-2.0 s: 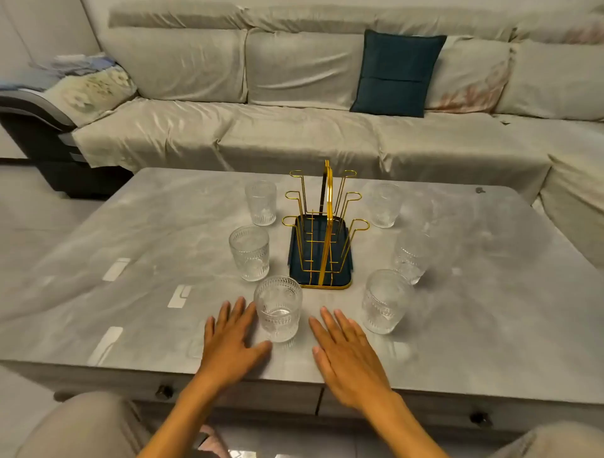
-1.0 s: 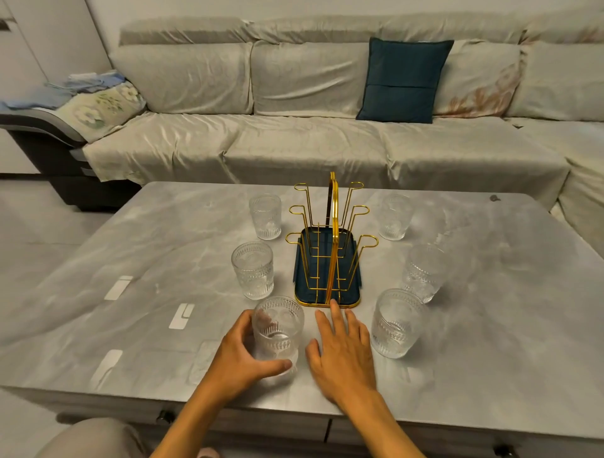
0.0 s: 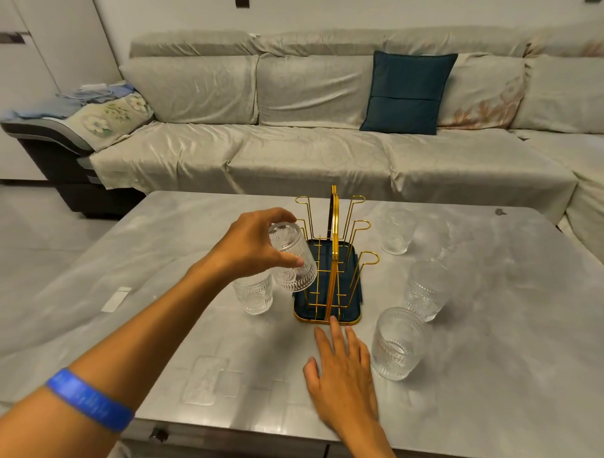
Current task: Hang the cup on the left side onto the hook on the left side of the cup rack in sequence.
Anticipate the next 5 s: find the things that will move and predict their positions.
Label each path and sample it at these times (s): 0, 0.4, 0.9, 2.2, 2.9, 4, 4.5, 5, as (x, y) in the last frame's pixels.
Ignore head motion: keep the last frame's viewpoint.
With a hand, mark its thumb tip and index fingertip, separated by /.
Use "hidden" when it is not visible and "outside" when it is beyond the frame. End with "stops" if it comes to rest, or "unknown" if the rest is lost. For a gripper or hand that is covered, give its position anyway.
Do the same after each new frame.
clear ribbed glass cup: (292, 256) (293, 271) (288, 271) stops
clear ribbed glass cup: (254, 291) (254, 291) (254, 291) (217, 199) (288, 215) (292, 233) stops
clear ribbed glass cup: (264, 229) (264, 229) (264, 229) (264, 229) (264, 229) (264, 229) (262, 221) (245, 187)
left hand: (305, 261)/(295, 218) (306, 276)/(300, 235) (264, 274)/(239, 208) (230, 207)/(201, 177) (299, 219)/(286, 188) (266, 251)/(243, 231) (279, 238)/(257, 227) (253, 189)/(225, 175)
right hand: (312, 356)/(319, 323) (310, 356)/(318, 323) (310, 356)/(319, 322) (307, 355)/(318, 321) (305, 354)/(317, 321) (307, 351)/(315, 337) (307, 347)/(318, 343) (304, 379)/(319, 350)

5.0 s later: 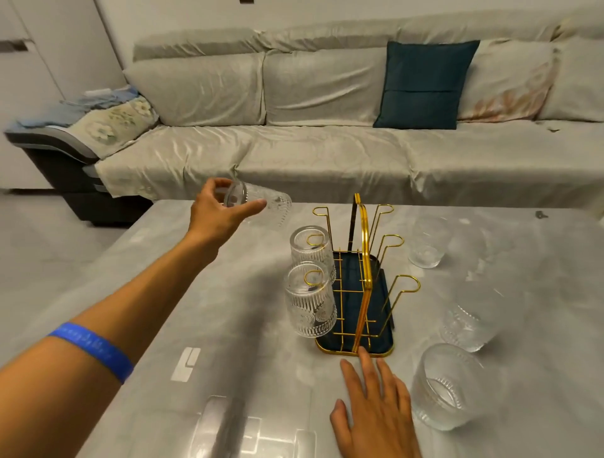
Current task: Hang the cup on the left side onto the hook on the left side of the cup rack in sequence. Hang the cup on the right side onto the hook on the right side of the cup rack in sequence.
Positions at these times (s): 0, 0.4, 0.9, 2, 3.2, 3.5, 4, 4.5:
clear ribbed glass cup: (259, 203) (311, 193) (322, 214) (316, 221) stops
clear ribbed glass cup: (450, 387) (450, 387) (450, 387) (450, 387) (479, 308) (446, 279) (409, 303) (408, 301)
left hand: (266, 202)/(234, 186) (319, 190)/(296, 164) (329, 218)/(312, 189) (305, 365)/(296, 343) (345, 395)/(321, 340) stops
right hand: (332, 425)/(347, 386) (342, 393)/(349, 392) (346, 376)/(346, 394) (341, 403)/(344, 361) (491, 326)/(535, 289) (432, 276)/(465, 246) (391, 302)/(410, 268) (431, 308)/(459, 272)

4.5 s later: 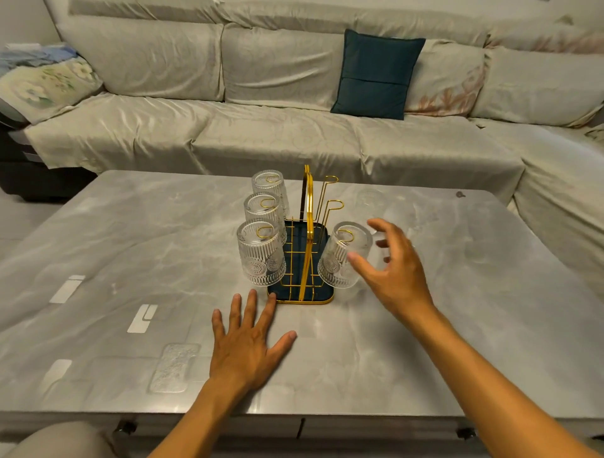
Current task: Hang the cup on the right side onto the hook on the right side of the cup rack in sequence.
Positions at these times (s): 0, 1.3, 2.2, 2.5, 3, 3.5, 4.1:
clear ribbed glass cup: hidden (355, 178) (334, 218) stops
clear ribbed glass cup: (368, 211) (368, 211) (368, 211) (368, 211) (368, 211) (365, 215) (368, 140)
right hand: (359, 254)/(381, 225) (345, 179)/(362, 146) (327, 223)/(328, 190) (360, 195)/(365, 196) (353, 226)/(384, 209) (354, 218)/(378, 211) (362, 135)/(397, 114)

